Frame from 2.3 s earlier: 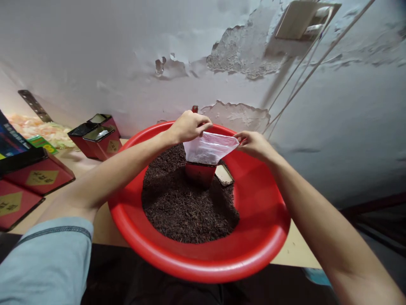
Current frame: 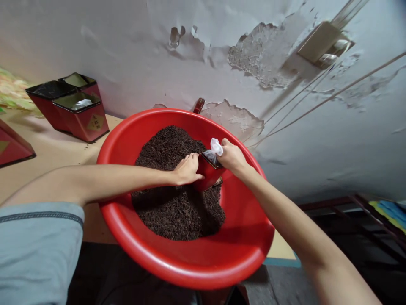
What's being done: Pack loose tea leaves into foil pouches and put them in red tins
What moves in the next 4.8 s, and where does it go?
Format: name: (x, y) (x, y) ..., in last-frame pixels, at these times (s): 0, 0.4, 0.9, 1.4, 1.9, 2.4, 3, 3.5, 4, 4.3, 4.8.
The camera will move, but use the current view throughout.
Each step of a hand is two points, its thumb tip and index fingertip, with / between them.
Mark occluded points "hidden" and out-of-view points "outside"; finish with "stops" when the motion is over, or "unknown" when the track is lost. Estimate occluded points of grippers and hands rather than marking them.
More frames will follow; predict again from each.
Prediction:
red tea tin: (209, 171) (215, 174) (211, 176) (219, 177) (211, 182) (208, 175) stops
translucent plastic liner bag: (214, 151) (215, 155) (222, 166) (228, 162) (218, 173) (214, 165) (220, 167) stops
black and gold tin lid: (218, 181) hidden hidden hidden hidden hidden hidden hidden (221, 166) (216, 148) (223, 147)
left hand: (203, 176)/(199, 159) (216, 198)/(219, 181) (214, 171)/(225, 137) (216, 193)/(222, 160) (205, 185)/(222, 152) (206, 178)/(214, 152) (217, 173)/(212, 170) (214, 170)/(216, 172) (212, 171)/(215, 170) stops
right hand: (217, 149)/(217, 149) (226, 154)/(223, 155) (221, 162)/(220, 161) (233, 159)/(229, 164) (216, 171)/(212, 169) (223, 179)/(216, 177) (220, 176)/(222, 178) unknown

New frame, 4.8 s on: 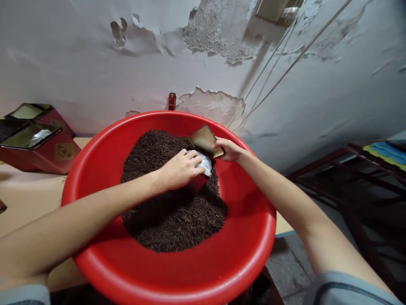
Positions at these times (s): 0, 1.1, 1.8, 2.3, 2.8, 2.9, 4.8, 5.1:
red tea tin: (199, 178) (195, 175) (190, 177) (192, 177) (192, 179) (196, 179) (307, 215) (305, 209)
black and gold tin lid: (206, 141) (193, 159) (190, 161) (193, 162) (196, 166) (199, 167) (335, 203) (336, 202)
left hand: (197, 172)/(200, 171) (177, 177)/(178, 170) (184, 155)/(185, 161) (185, 158)/(187, 157) (189, 162)/(190, 167) (190, 164)/(191, 169) (311, 210)/(328, 204) (301, 209)/(316, 202)
right hand: (209, 147)/(203, 144) (193, 172)/(197, 150) (186, 178)/(187, 150) (184, 155)/(183, 147) (193, 185)/(195, 154) (197, 187)/(198, 155) (288, 214)/(316, 212) (286, 217)/(324, 217)

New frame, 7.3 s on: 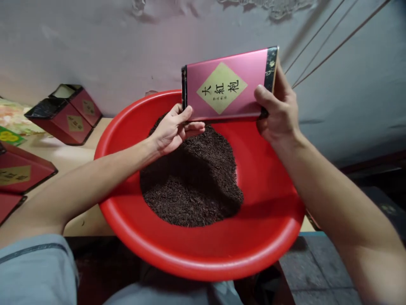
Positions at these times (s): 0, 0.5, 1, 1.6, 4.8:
red tea tin: (228, 86) (221, 86) (209, 84) (202, 150) (215, 164)
translucent plastic liner bag: hidden (200, 132) (170, 112) (199, 142) (257, 126)
left hand: (199, 103)/(195, 110) (185, 149)/(185, 139) (189, 119)/(181, 103) (200, 148)/(202, 132) (209, 153)/(218, 144)
right hand: (256, 90)/(267, 51) (225, 88)/(225, 26) (242, 79)/(264, 19) (208, 151)/(203, 121) (278, 89)/(266, 75)

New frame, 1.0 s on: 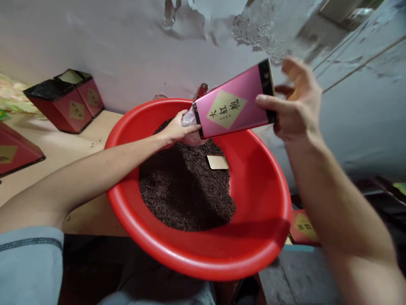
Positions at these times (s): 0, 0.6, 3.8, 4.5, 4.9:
red tea tin: (232, 103) (215, 158) (223, 172) stops
translucent plastic liner bag: (190, 119) (209, 151) (267, 144) (245, 144) (251, 142)
left hand: (203, 128)/(195, 113) (208, 156)/(211, 142) (217, 162)/(223, 155) (228, 139)/(243, 116) (238, 123)/(247, 100)
right hand: (255, 105)/(278, 67) (212, 160)/(211, 133) (283, 119)/(275, 106) (255, 125)/(252, 122) (264, 134)/(246, 119)

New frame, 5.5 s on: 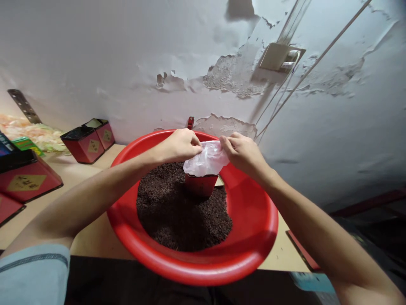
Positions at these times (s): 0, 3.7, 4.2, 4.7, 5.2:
translucent plastic liner bag: (206, 159) (206, 167) (203, 166) (204, 169) (204, 171)
left hand: (196, 149)/(201, 153) (210, 173)/(217, 178) (184, 167)/(189, 163) (188, 176)/(193, 174) (194, 182)/(196, 166)
right hand: (221, 137)/(221, 151) (221, 173)/(216, 167) (222, 171)/(214, 167) (218, 180)/(210, 176) (219, 182)/(210, 175)

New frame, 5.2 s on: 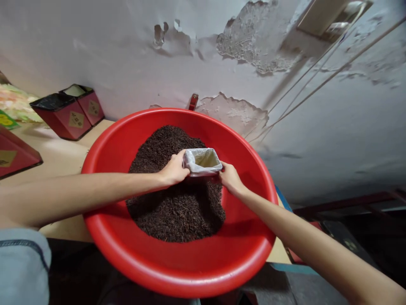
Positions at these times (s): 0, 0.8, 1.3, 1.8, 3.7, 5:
red tea tin: (202, 174) (198, 171) (202, 173) (197, 171) (192, 161) (188, 166)
translucent plastic liner bag: (202, 162) (197, 165) (198, 165) (198, 164) (193, 157) (188, 162)
handful of loose tea leaves: hidden hidden hidden hidden (186, 140) (189, 161)
left hand: (190, 174)/(194, 155) (183, 172)/(186, 136) (187, 182)/(192, 151) (175, 199)/(180, 173) (185, 151)/(192, 138) (183, 166)/(190, 165)
right hand: (217, 175)/(208, 165) (202, 159)/(196, 160) unknown

